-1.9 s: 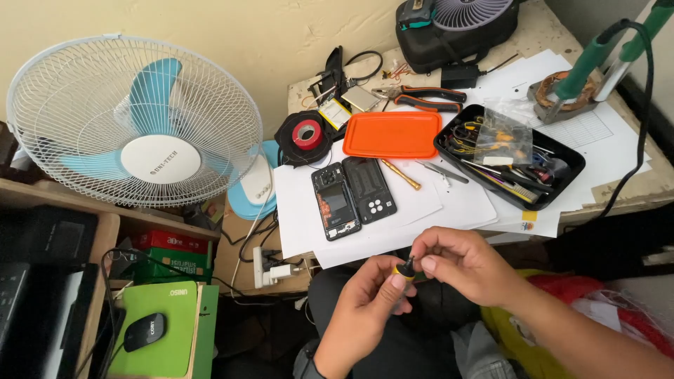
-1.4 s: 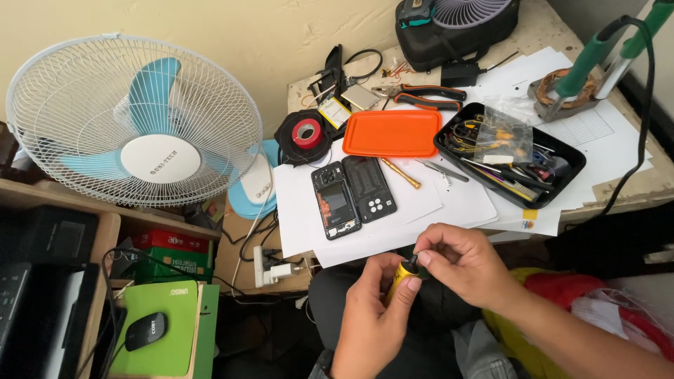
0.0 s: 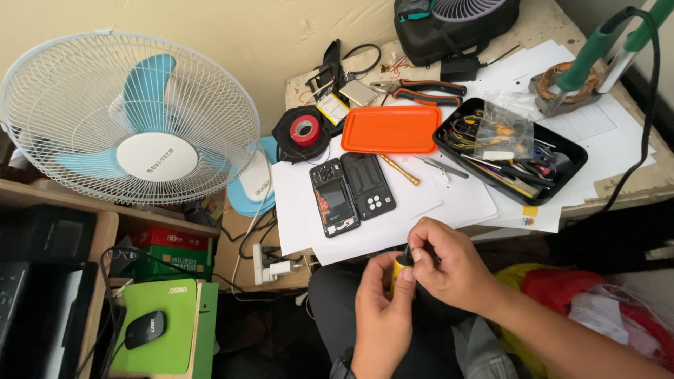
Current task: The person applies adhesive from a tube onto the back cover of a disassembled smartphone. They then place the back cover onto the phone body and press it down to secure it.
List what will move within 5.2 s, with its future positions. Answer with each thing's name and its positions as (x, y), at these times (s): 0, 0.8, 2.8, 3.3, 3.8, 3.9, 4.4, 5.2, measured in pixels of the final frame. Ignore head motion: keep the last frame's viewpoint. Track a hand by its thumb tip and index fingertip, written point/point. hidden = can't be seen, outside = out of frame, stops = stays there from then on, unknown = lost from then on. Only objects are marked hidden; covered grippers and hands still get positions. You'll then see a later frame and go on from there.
yellow and silver adhesive tube: (401, 274) (405, 300) (394, 170) (387, 160) (433, 165) (431, 171) (377, 245) (421, 239)
black phone back cover: (369, 185) (369, 185) (369, 185) (376, 183) (401, 207) (395, 213) (330, 286) (345, 320)
left hand: (410, 271)/(407, 258) (388, 263)/(408, 259) (419, 266)/(404, 245) unknown
right hand: (416, 252)/(419, 254) (422, 243)/(420, 252) (388, 191)/(399, 178) (395, 182)/(405, 169) (426, 194)/(431, 187) (422, 197)/(426, 193) (365, 269)/(366, 268) (433, 253)/(423, 222)

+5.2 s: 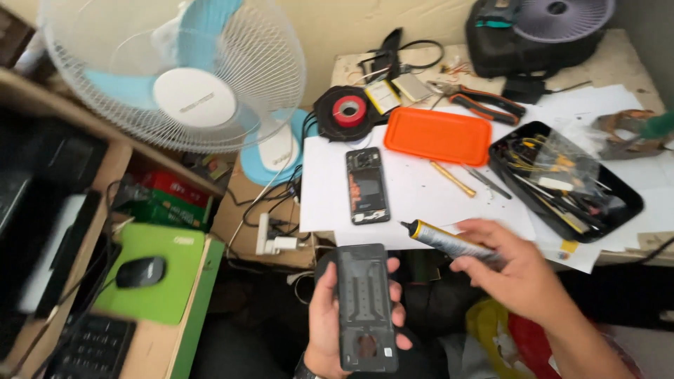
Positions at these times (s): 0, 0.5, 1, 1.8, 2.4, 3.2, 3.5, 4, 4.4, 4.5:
yellow and silver adhesive tube: (453, 244) (487, 198) (391, 305) (411, 273) (421, 274) (410, 290) (406, 293) (407, 295) (412, 292) (409, 297)
black phone back cover: (365, 307) (374, 337) (363, 354) (374, 359) (378, 362) (382, 362) stops
left hand: (335, 263)/(395, 259) (341, 293)/(407, 305) (341, 301)/(392, 302) (351, 299)/(409, 305) (360, 303)/(417, 318) (371, 308)/(418, 312) stops
right hand: (463, 261)/(459, 228) (521, 178)/(491, 174) (400, 306)/(391, 274) (426, 261)/(410, 247) (443, 262)/(422, 245) (425, 281)/(410, 261) (416, 284)/(404, 266) (418, 287)/(406, 270) (422, 286)/(411, 269) (418, 290)/(409, 274)

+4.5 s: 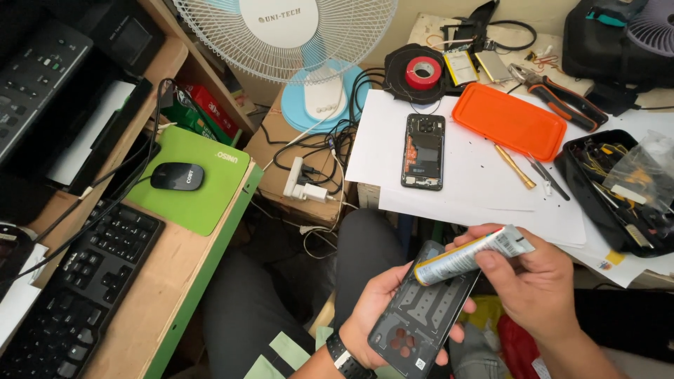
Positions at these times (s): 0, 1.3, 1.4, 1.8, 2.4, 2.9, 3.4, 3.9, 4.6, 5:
yellow and silver adhesive tube: (468, 257) (470, 252) (466, 257) (467, 256) (471, 247) (470, 247) (474, 238) (474, 240) (475, 240) (478, 232)
right hand: (480, 252)/(472, 235) (481, 250)/(472, 234) (477, 253)/(468, 237) (477, 254)/(469, 237) (480, 246)/(474, 228) (481, 243)/(472, 228) (485, 235)/(476, 222) (486, 237)/(478, 221) (486, 235)/(479, 221) (490, 230)/(483, 215)

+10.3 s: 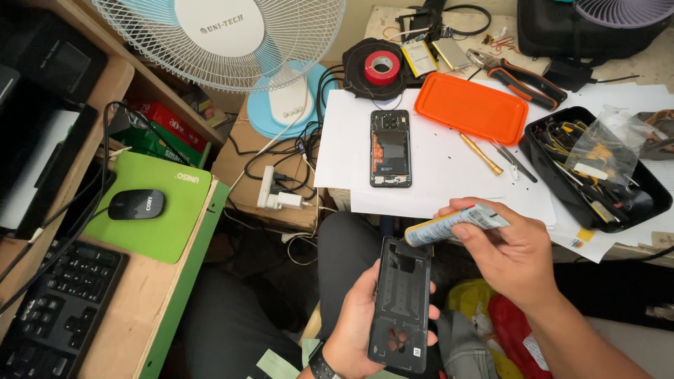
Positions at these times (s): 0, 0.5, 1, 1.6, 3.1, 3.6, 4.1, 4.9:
yellow and silver adhesive tube: (453, 226) (452, 224) (456, 223) (465, 223) (466, 223) (466, 224) (464, 230) (463, 231)
black phone back cover: (400, 304) (397, 303) (395, 300) (393, 298) stops
left hand: (382, 259)/(435, 281) (378, 257)/(432, 282) (375, 256)/(431, 281) (373, 255)/(427, 278) (370, 257)/(425, 275) (367, 256)/(422, 274) (364, 254)/(419, 272) (363, 254)/(418, 270)
right hand: (457, 225)/(453, 208) (457, 224)/(453, 206) (460, 224)/(455, 206) (468, 223)/(464, 205) (471, 221)/(467, 203) (470, 223)/(465, 205) (468, 228)/(463, 209) (467, 229)/(463, 213)

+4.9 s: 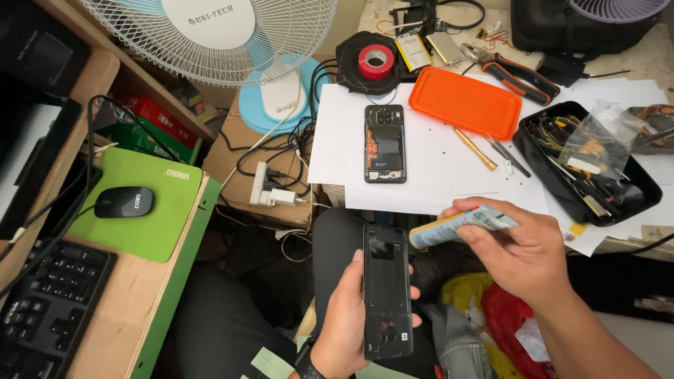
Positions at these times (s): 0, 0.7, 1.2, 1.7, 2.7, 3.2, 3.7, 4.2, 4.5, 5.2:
yellow and silver adhesive tube: (458, 227) (456, 244) (457, 244) (456, 250) (453, 270) (454, 272) (454, 281) (454, 283) stops
black phone back cover: (388, 291) (386, 290) (386, 290) (385, 290) (384, 286) (383, 286) (381, 284) (379, 282) (377, 280) (374, 276)
left hand: (358, 251)/(413, 267) (358, 250)/(406, 261) (358, 251)/(406, 261) (356, 251)/(406, 265) (353, 248)/(405, 253) (350, 247)/(404, 255) (348, 246)/(401, 252) (345, 245)/(402, 254) (344, 244)/(397, 249) (340, 240)/(395, 248)
right hand: (463, 226)/(458, 209) (455, 241)/(452, 221) (455, 244)/(452, 224) (455, 252)/(450, 229) (451, 271)/(445, 247) (451, 276)/(444, 250) (452, 282)/(444, 257) (451, 285)/(445, 260) stops

